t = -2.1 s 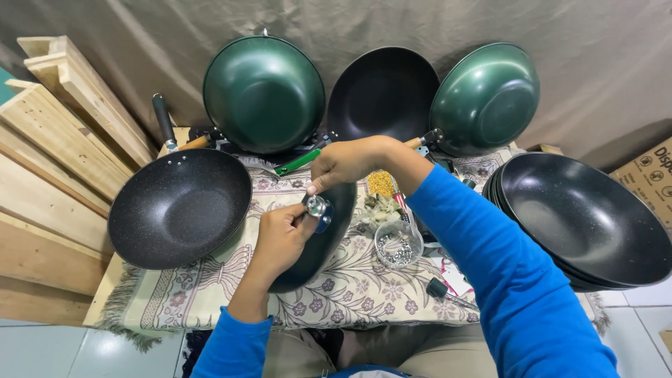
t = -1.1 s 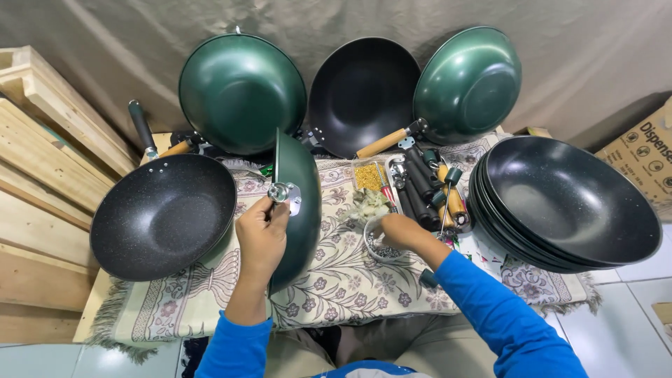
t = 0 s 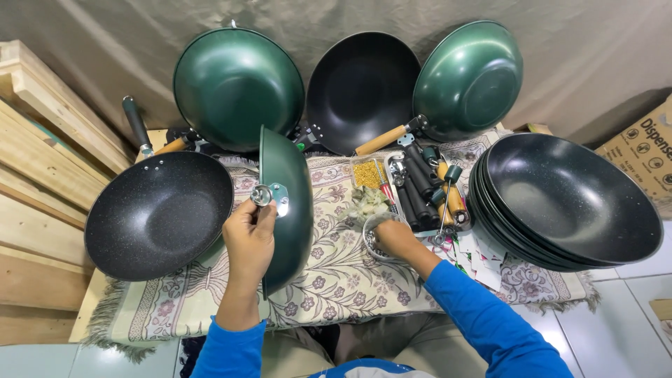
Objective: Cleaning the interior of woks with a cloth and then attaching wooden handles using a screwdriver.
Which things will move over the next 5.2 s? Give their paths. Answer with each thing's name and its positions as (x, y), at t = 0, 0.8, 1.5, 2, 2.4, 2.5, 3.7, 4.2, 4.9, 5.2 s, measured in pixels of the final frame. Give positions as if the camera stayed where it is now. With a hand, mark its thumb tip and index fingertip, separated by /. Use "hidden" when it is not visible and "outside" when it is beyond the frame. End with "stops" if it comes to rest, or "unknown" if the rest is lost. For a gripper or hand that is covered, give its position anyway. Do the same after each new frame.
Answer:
left hand: (272, 205)/(278, 218) (274, 207)/(278, 225) (280, 209)/(279, 229) (284, 211)/(284, 230) (284, 211)/(284, 230) (284, 210)/(284, 230) (287, 209)/(287, 229) (286, 208)/(284, 230) (287, 208)/(285, 230) (282, 209)/(280, 231)
right hand: (378, 245)/(381, 241) (379, 241)/(384, 234) (287, 199)/(286, 190) (290, 201)/(285, 192) (291, 201)/(287, 190) (290, 200)/(287, 191) (295, 197)/(289, 193) (293, 196)/(290, 188) (290, 197)/(290, 186) (289, 197)/(292, 194)

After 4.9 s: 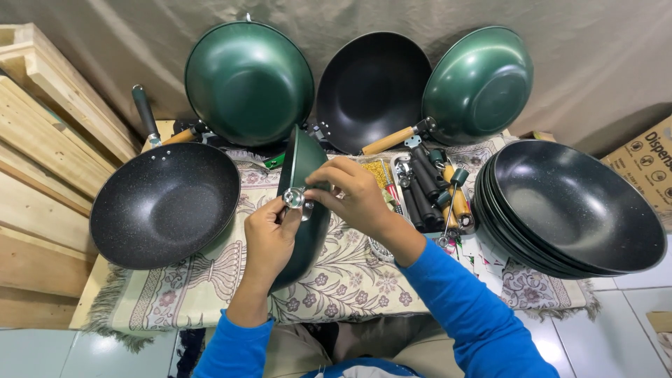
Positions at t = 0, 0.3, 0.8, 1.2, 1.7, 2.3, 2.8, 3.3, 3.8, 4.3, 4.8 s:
left hand: (302, 202)/(298, 223) (297, 202)/(293, 224) (294, 203)/(290, 225) (293, 201)/(289, 224) (298, 200)/(296, 218) (298, 201)/(298, 211) (295, 201)/(293, 188) stops
right hand: (306, 190)/(307, 179) (305, 191)/(308, 188) (313, 178)/(303, 176) (312, 179)/(310, 192) (304, 180)/(297, 182) (299, 185)/(300, 179) (299, 185)/(296, 182) (295, 186)/(296, 181) (303, 184)/(297, 185) stops

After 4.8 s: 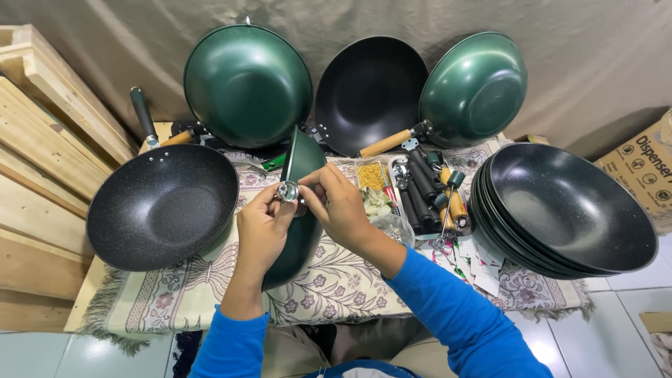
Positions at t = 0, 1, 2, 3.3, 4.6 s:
green wok with black interior and metal handle bracket: (297, 211) (298, 207) (300, 199) (313, 225) (316, 231)
left hand: (295, 200)/(294, 189) (306, 217)/(300, 208) (291, 181)/(285, 174) (315, 226)/(312, 216) (326, 227)/(319, 220)
right hand: (301, 187)/(301, 183) (314, 182)/(312, 179) (382, 235)/(381, 234) (381, 197)/(378, 192) (323, 212)/(327, 214)

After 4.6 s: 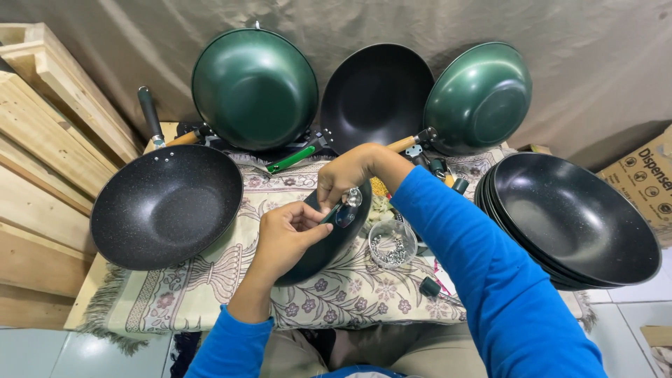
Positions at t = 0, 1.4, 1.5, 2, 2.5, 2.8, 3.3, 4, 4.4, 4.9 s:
green wok with black interior and metal handle bracket: (320, 231) (302, 199) (300, 200) (298, 198) (299, 198) (299, 197) (302, 197) (309, 202) stops
left hand: (330, 227)/(323, 221) (291, 189)/(294, 186) (285, 188)/(289, 185) (280, 184)/(283, 181) (282, 184)/(285, 182) (285, 185)/(288, 183) (293, 191)/(295, 186) (306, 197)/(310, 194) stops
right hand: (327, 213)/(331, 215) (391, 238)/(387, 234) (392, 241)/(389, 239) (380, 245)/(376, 249) (389, 244)/(384, 244) (386, 248)/(382, 247) (384, 247)/(383, 243) (318, 187)/(316, 177) stops

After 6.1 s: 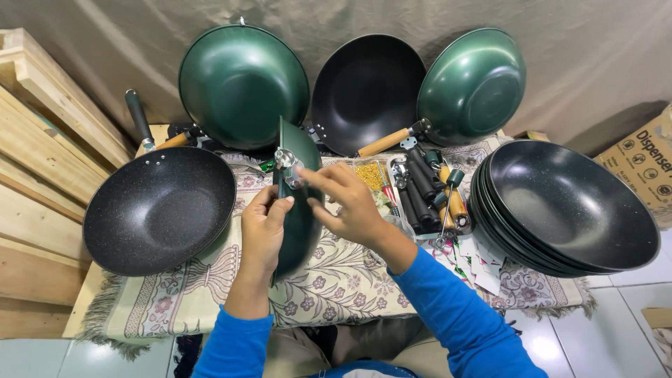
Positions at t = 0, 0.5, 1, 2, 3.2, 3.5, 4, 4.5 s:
right hand: (309, 197)/(297, 173) (313, 192)/(299, 179) (298, 182)/(291, 179) (291, 185)/(292, 182) (296, 190)/(291, 183) (295, 188)/(294, 182) (298, 188)/(300, 184) (341, 233)/(342, 225)

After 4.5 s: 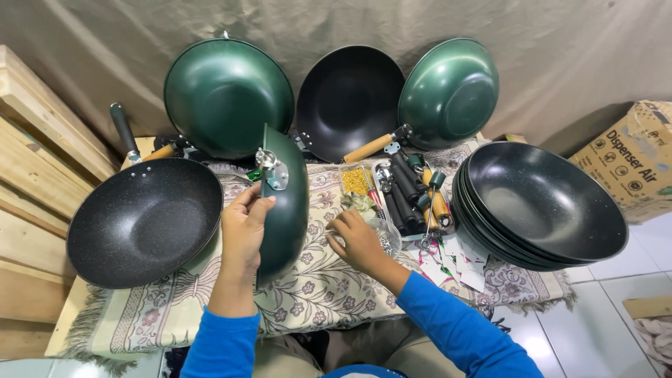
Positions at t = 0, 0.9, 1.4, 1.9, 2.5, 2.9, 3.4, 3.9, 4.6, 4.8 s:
green wok with black interior and metal handle bracket: (281, 205) (279, 204) (282, 208) (275, 207) (290, 202) (296, 219) (297, 234) (297, 240) stops
clear plastic cup of screws and nuts: (380, 239) (399, 257) (418, 255) stops
left hand: (273, 200)/(271, 187) (264, 201)/(262, 189) (280, 194)/(271, 182) (286, 177)/(267, 170) (252, 206)/(225, 183) (247, 226)/(219, 202) (239, 232)/(219, 212) (247, 227)/(243, 218) (277, 212)/(270, 202) (345, 198)/(345, 189)
right hand: (327, 235)/(328, 227) (380, 276)/(363, 243) (326, 304)/(324, 224) (327, 253)/(322, 207) (354, 198)/(338, 168) (356, 197)/(348, 171) (352, 205)/(349, 180) (351, 215)/(353, 194) (361, 198)/(366, 195) (374, 197)/(380, 190)

